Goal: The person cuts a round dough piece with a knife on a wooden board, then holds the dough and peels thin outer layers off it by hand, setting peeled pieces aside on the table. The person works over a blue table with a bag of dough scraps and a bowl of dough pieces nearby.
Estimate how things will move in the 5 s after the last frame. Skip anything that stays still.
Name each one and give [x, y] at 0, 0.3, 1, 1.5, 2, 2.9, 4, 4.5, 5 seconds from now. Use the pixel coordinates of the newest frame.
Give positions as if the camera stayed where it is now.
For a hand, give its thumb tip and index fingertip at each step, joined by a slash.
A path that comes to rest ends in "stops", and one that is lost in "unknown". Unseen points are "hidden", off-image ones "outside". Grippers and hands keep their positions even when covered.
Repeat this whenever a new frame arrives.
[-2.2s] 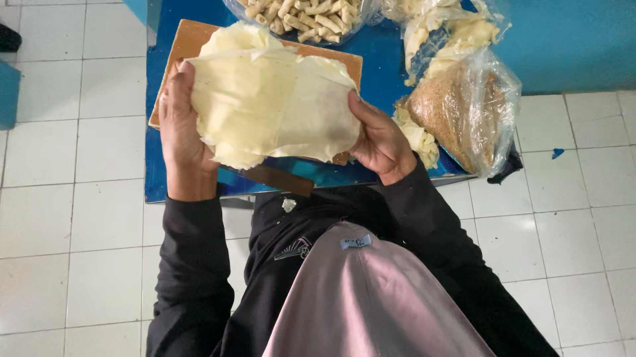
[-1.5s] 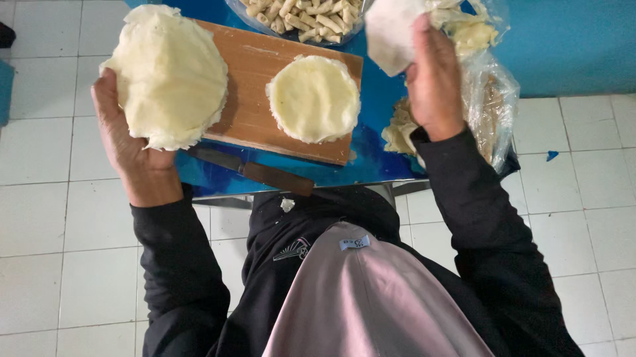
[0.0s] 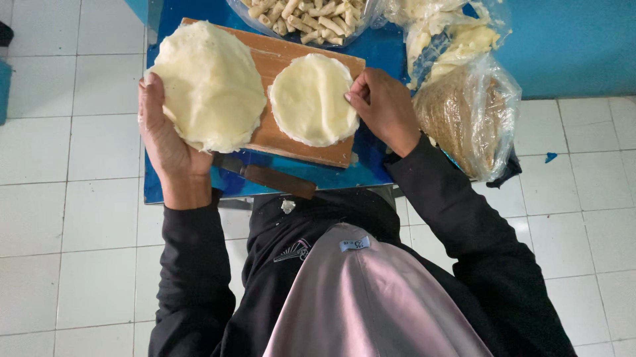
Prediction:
stack of round yellow dough sheets: [207, 87] [222, 87] [268, 79] [268, 87] [245, 96] [195, 92] [182, 99] [188, 100] [228, 94]
thin round dough sheet: hidden hidden hidden [319, 85] [343, 93] [393, 50] [357, 28] [316, 98] [315, 100]
left hand: [148, 78]/[165, 65] [165, 76]/[180, 70] [249, 80]/[276, 75] [255, 97]/[273, 51] [230, 98]/[218, 54] [183, 88]/[147, 44] [159, 71]/[166, 85] [139, 74]/[157, 88] [177, 68]/[198, 77]
right hand: [348, 95]/[362, 91] [356, 90]/[367, 86] [269, 110]/[287, 41] [345, 73]/[322, 60] [398, 78]/[373, 66] [439, 24]/[405, 14] [378, 52]/[359, 40] [316, 147]/[295, 118] [299, 117]/[281, 81]

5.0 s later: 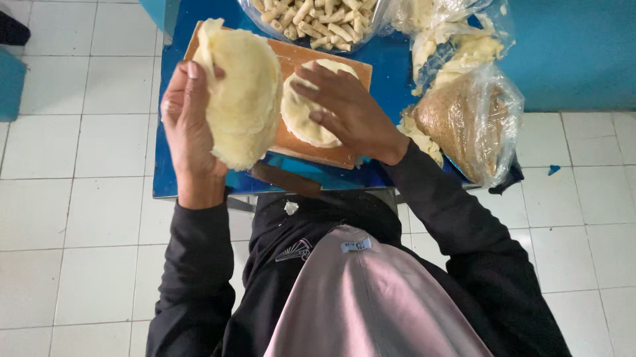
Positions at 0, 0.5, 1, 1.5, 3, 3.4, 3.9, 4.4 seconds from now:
stack of round yellow dough sheets: [238, 94] [326, 113] [304, 94] [306, 96] [187, 84] [202, 82] [235, 79] [284, 60]
small torn dough scrap: hidden [337, 42] [391, 95] stops
thin torn dough strip: hidden hidden [307, 114] [319, 50] [317, 108] hidden hidden hidden
left hand: [191, 67]/[210, 77] [303, 72]/[332, 68] [278, 69]/[304, 57] [264, 72]/[298, 59] [143, 84]/[163, 54] [157, 82]/[176, 53] [176, 76]/[204, 48] [232, 72]/[272, 45]
right hand: [306, 119]/[289, 84] [338, 65]/[338, 55] [312, 119]/[315, 109] [367, 42]/[358, 37] [325, 140]/[304, 124] [345, 137]/[326, 121] [362, 122]/[360, 116] [289, 124]/[295, 97]

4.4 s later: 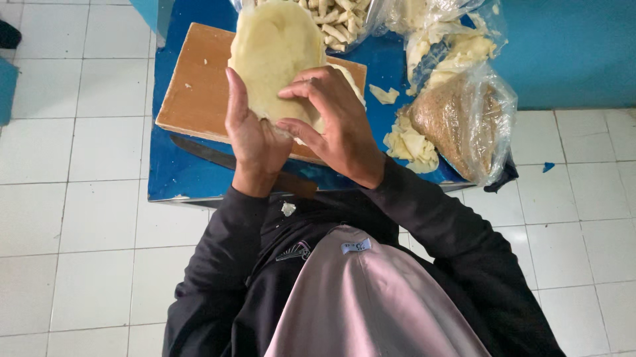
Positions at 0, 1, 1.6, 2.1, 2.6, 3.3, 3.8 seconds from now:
stack of round yellow dough sheets: [278, 61] [300, 74] [314, 80] [316, 82] [319, 88] [321, 92] [323, 100]
left hand: [227, 73]/[266, 46] [307, 98]/[304, 67] [305, 96]/[309, 67] [304, 102]/[289, 45] [306, 114]/[287, 48] [320, 102]/[309, 102] [319, 102]/[307, 94]
right hand: [285, 125]/[290, 99] [318, 96]/[313, 88] [324, 90]/[313, 91] [325, 98]/[320, 96] [331, 96]/[325, 99] [330, 95]/[327, 97] [336, 99]/[336, 100]

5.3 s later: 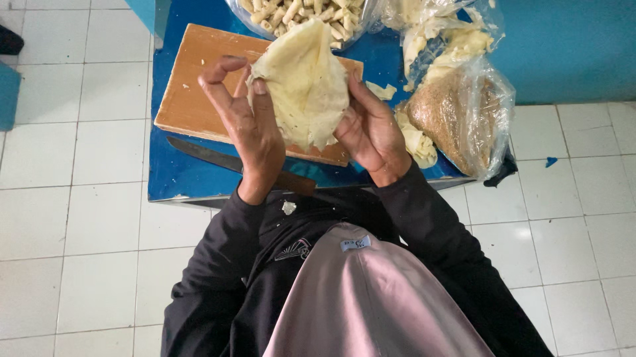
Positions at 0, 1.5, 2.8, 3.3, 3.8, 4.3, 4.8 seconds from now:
stack of round yellow dough sheets: [293, 87] [203, 106] [262, 79] [271, 84] [258, 96] [205, 90] [205, 101]
thin round dough sheet: hidden hidden [305, 75] [308, 92] [313, 98] [398, 42] [315, 98]
left hand: [257, 80]/[243, 68] [180, 129]/[164, 90] [264, 93]/[254, 55] [260, 86]/[271, 70] [228, 78]/[242, 58] [168, 93]/[179, 69] [165, 118]/[180, 88]
right hand: [359, 81]/[332, 71] [336, 130]/[314, 113] [334, 59]/[309, 52] [317, 85]/[293, 75] [340, 89]/[319, 82] [406, 43]/[404, 18] [329, 129]/[306, 109]

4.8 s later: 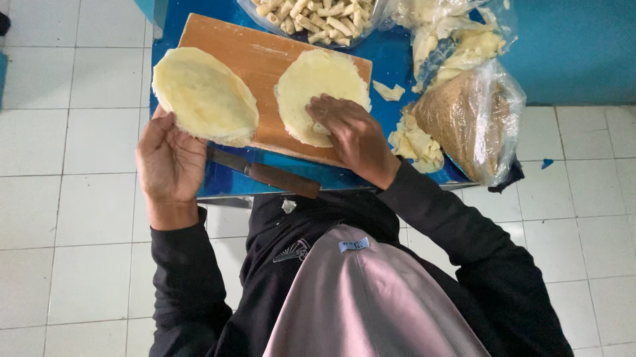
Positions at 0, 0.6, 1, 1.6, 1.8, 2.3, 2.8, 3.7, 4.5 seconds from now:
stack of round yellow dough sheets: [206, 95] [210, 95] [224, 95] [228, 82] [238, 82] [256, 70] [263, 72] [260, 74] [225, 80]
thin round dough sheet: hidden hidden hidden hidden hidden hidden [290, 72] [310, 78] [368, 93]
left hand: [164, 113]/[180, 81] [168, 108]/[178, 78] [206, 107]/[208, 93] [234, 97]/[231, 95] [230, 89]/[235, 88] [253, 80]/[256, 76] [252, 73]/[255, 72] [231, 68]/[235, 67] [155, 67]/[172, 62]
right hand: [333, 128]/[310, 107] [313, 127]/[298, 87] [266, 138]/[263, 97] [257, 98]/[261, 92] [262, 93]/[261, 91] [282, 82]/[280, 84] [316, 71]/[301, 71] [332, 60]/[314, 45] [422, 77]/[400, 73]

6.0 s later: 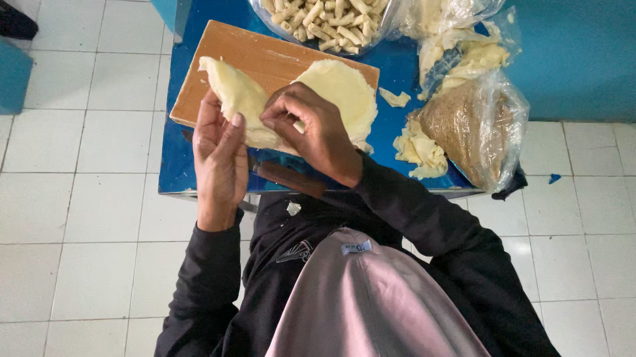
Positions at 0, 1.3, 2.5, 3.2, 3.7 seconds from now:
stack of round yellow dough sheets: [241, 101] [290, 78] [282, 72] [214, 84] [210, 93]
thin round dough sheet: hidden hidden [327, 70] [416, 40] [329, 105]
left hand: [240, 115]/[225, 79] [315, 110]/[297, 56] [245, 63]/[243, 35] [161, 72]/[178, 48] [157, 100]/[175, 75]
right hand: [266, 123]/[266, 114] [294, 89]/[296, 83] [349, 46]/[325, 37] [449, 31]/[433, 18] [330, 142]/[313, 113]

